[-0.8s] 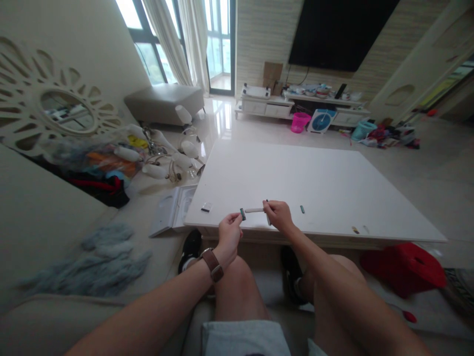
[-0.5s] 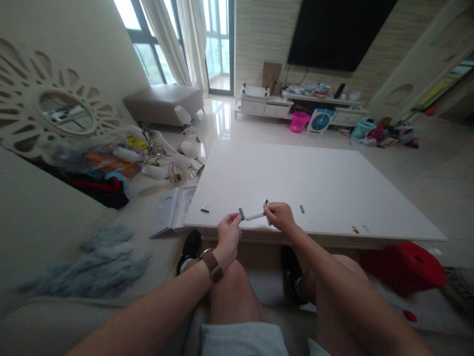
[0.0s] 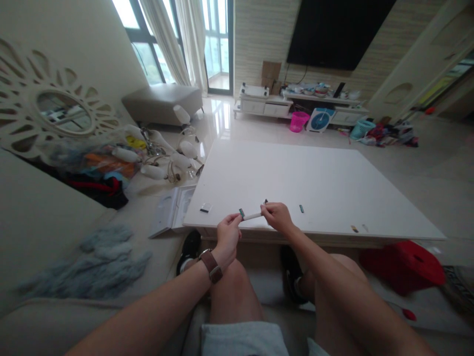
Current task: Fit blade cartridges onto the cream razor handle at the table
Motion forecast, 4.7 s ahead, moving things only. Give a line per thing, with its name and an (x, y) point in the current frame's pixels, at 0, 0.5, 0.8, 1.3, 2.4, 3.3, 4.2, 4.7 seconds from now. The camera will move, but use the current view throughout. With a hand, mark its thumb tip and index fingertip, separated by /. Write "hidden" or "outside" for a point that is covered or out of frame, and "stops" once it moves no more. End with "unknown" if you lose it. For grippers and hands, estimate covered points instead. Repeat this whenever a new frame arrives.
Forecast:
cream razor handle: (253, 216) (253, 213) (253, 216) (254, 209) (263, 194) (251, 205) (242, 204) (242, 204)
right hand: (261, 205)/(263, 218) (260, 204)/(265, 217) (262, 206)/(266, 219) (264, 200)/(268, 213) (271, 195)/(268, 204) (258, 211)/(254, 210) (248, 202)/(247, 207) (247, 216)/(247, 215)

